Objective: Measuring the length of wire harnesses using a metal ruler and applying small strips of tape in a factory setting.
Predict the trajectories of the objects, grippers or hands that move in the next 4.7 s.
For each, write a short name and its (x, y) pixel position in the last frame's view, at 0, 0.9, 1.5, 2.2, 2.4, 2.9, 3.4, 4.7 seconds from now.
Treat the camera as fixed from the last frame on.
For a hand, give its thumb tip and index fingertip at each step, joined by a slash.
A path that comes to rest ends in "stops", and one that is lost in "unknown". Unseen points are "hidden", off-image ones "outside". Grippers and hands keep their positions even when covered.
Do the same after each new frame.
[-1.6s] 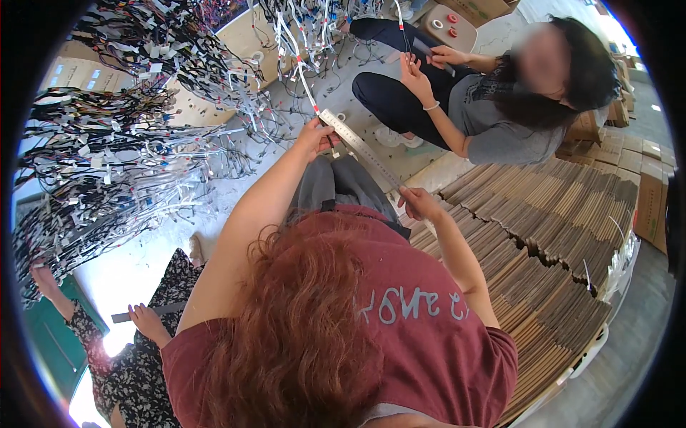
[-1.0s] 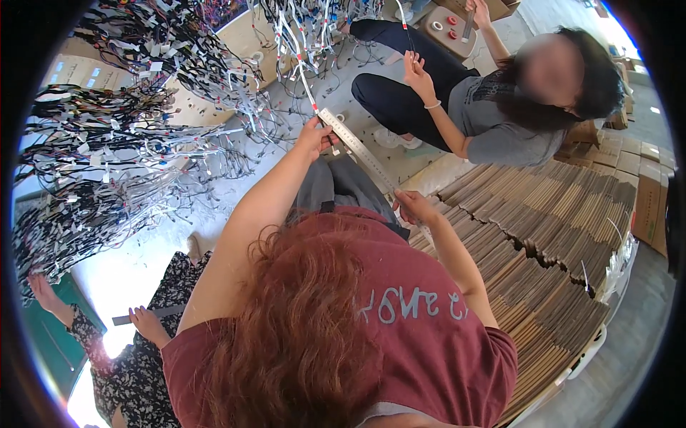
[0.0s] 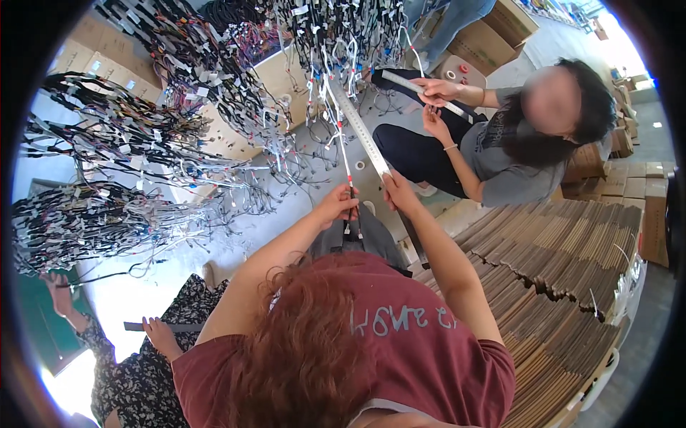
long metal ruler: (384, 171) (377, 173) (387, 179) (403, 183) (396, 180) (393, 173) stops
wire harness with white sleeve and red tape: (340, 126) (341, 123) (350, 136) (357, 145) (351, 149) (341, 145) (326, 140) (321, 135)
left hand: (358, 201)/(358, 193) (371, 197)/(374, 193) (320, 85)/(322, 77) (322, 104)/(318, 113) (323, 108)/(321, 115) (308, 107)/(306, 113) (283, 105)/(286, 107) (280, 101)/(282, 100)
right hand: (386, 175)/(385, 183) (379, 172)/(368, 174) (395, 189)/(381, 189) (414, 199)/(400, 200) (414, 199)/(401, 201) (408, 201)/(404, 199) (421, 215)/(419, 211) (431, 220)/(427, 213)

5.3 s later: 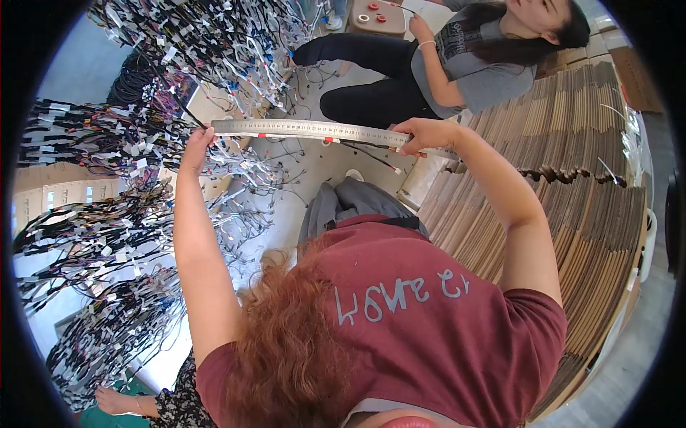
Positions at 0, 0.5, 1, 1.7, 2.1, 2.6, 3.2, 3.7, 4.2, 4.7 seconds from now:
long metal ruler: (338, 132) (337, 128) (311, 139) (346, 166) (355, 181) (361, 178) (373, 177) (376, 143) (379, 189) (380, 189)
wire harness with white sleeve and red tape: (258, 135) (257, 132) (254, 139) (229, 131) (211, 122) (226, 119) (248, 86) hidden hidden hidden
wire harness with white sleeve and red tape: hidden hidden hidden hidden hidden hidden hidden (272, 90) (283, 99) (287, 95)
left hand: (213, 127)/(215, 127) (212, 124)/(213, 122) (213, 125)/(218, 124) (217, 120)/(210, 126) (221, 121)/(216, 121) (223, 110)/(218, 116) (265, 91)/(254, 83) (291, 103)/(294, 108) (320, 155)/(323, 150) (326, 155)/(329, 150)
right hand: (403, 155)/(394, 149) (402, 153)/(393, 148) (389, 165)/(383, 163) (396, 192)/(391, 187) (395, 197)/(390, 192) (403, 195)/(398, 194) (421, 202)/(416, 199) (420, 184)/(424, 190) (427, 219)/(431, 234) (424, 234)/(426, 247)

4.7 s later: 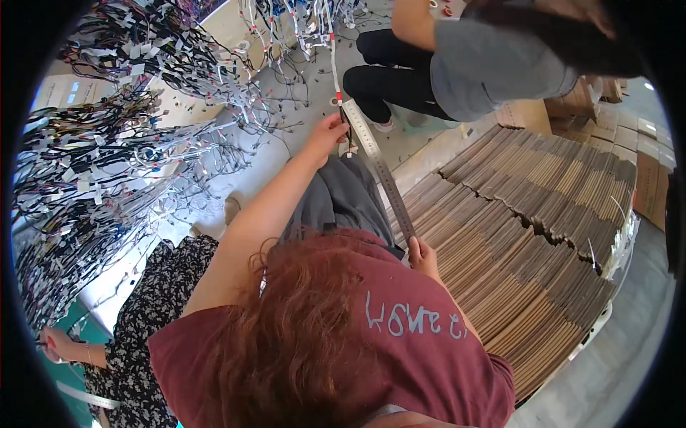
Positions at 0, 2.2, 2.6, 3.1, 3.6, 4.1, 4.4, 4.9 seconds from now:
long metal ruler: (386, 178) (386, 174) (385, 173) (385, 143) (377, 134) (362, 130) (362, 136) (361, 144)
wire harness with white sleeve and red tape: (332, 45) (329, 44) (329, 36) (331, 48) (329, 52) (318, 55) stops
left hand: (348, 124)/(351, 120) (359, 124)/(361, 127) (351, 121)/(353, 125) (347, 144)/(348, 146) (349, 157)/(351, 160) (353, 160)/(355, 165) (356, 160)/(360, 164) (357, 158)/(361, 165)
right hand: (414, 239)/(410, 251) (414, 236)/(412, 243) (414, 240)/(411, 249) (394, 167)/(392, 171) (382, 150)/(379, 159) (373, 148)/(366, 154) (373, 145)/(367, 148) (372, 145)/(362, 153)

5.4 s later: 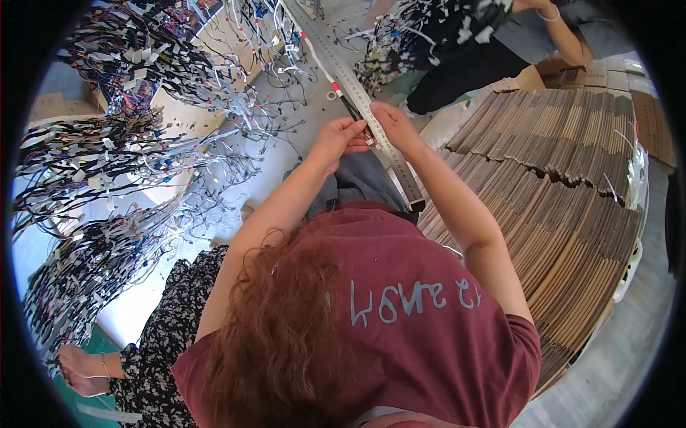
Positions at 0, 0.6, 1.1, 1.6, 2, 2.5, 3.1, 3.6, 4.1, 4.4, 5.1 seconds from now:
long metal ruler: (366, 107) (373, 128) (360, 20) outside outside outside outside outside outside outside outside
wire harness with white sleeve and red tape: (304, 40) (281, 22) hidden hidden hidden hidden hidden hidden hidden hidden hidden
bundle of labeled wire harnesses: (263, 24) (263, 24) (263, 24) hidden hidden outside outside stops
black wire harness with colored wires: hidden hidden hidden hidden hidden hidden hidden hidden (134, 18) (139, 20) outside
left hand: (364, 121)/(370, 127) (321, 138)/(303, 127) outside unknown
right hand: (374, 106)/(367, 115) (385, 135)/(383, 146) (356, 13)/(355, 4) outside outside outside outside outside outside outside outside

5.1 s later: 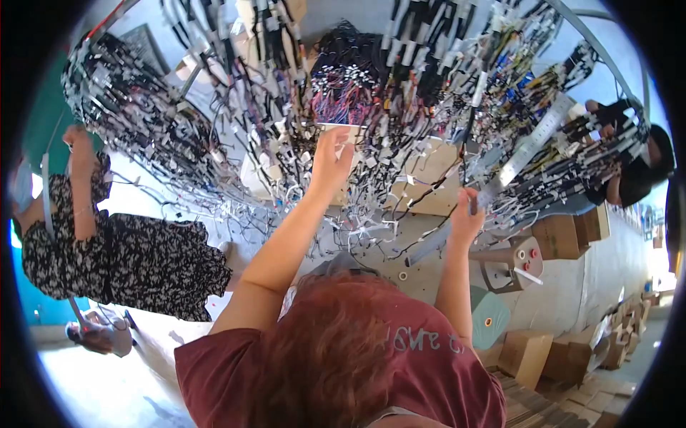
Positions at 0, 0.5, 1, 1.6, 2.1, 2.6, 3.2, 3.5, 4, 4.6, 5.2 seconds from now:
long metal ruler: (499, 182) (467, 166) (380, 124) (375, 115) (359, 115) (314, 82) (267, 66) (271, 66) (252, 62) (255, 66) (256, 87)
black wire harness with colored wires: (467, 144) (429, 140) hidden hidden hidden hidden hidden hidden hidden hidden hidden
black wire harness with colored wires: hidden hidden (274, 81) (279, 80) (277, 70) (254, 82) (257, 77) (257, 74) (240, 67) (241, 76) (245, 82)
left hand: (353, 146)/(352, 131) (312, 140)/(315, 125) (277, 101)/(274, 89) (260, 96)/(274, 83) (277, 77)/(283, 90) (256, 89)/(263, 105) (254, 91)/(258, 96) (252, 92)/(260, 92) (254, 90)/(263, 98) (258, 96)/(262, 110) (255, 105)/(261, 109)
right hand: (467, 192)/(465, 190) (439, 189)/(428, 184) (349, 157)/(350, 149) (331, 159)/(332, 165) (341, 152)/(342, 165) (315, 112)/(313, 123) (258, 79)/(267, 90) (255, 5)/(271, 18) outside outside outside

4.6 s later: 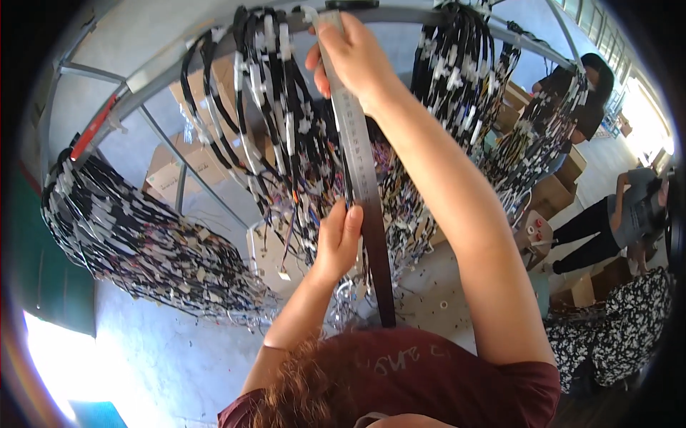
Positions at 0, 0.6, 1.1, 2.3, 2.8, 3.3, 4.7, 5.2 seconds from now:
long metal ruler: (362, 177) (376, 200) (370, 195) (374, 215) (396, 248) (388, 204) (396, 189) (417, 245)
black wire harness with colored wires: (347, 190) (356, 196) (351, 190) (350, 204) (352, 202) (359, 198) (358, 201) (356, 203)
left hand: (356, 207)/(356, 219) (364, 217)/(365, 219) (357, 207)/(359, 210) (352, 223)/(339, 231) (354, 223)/(355, 232) (364, 220)/(353, 228) (362, 216)/(365, 238) (358, 214)/(352, 243)
right hand: (323, 26)/(315, 35) (326, 17)/(322, 30) (322, 18)/(320, 23) (368, 216)/(370, 209) (366, 200)/(365, 203) (374, 211)/(377, 199) (375, 204)/(377, 198) (373, 207)/(369, 204)

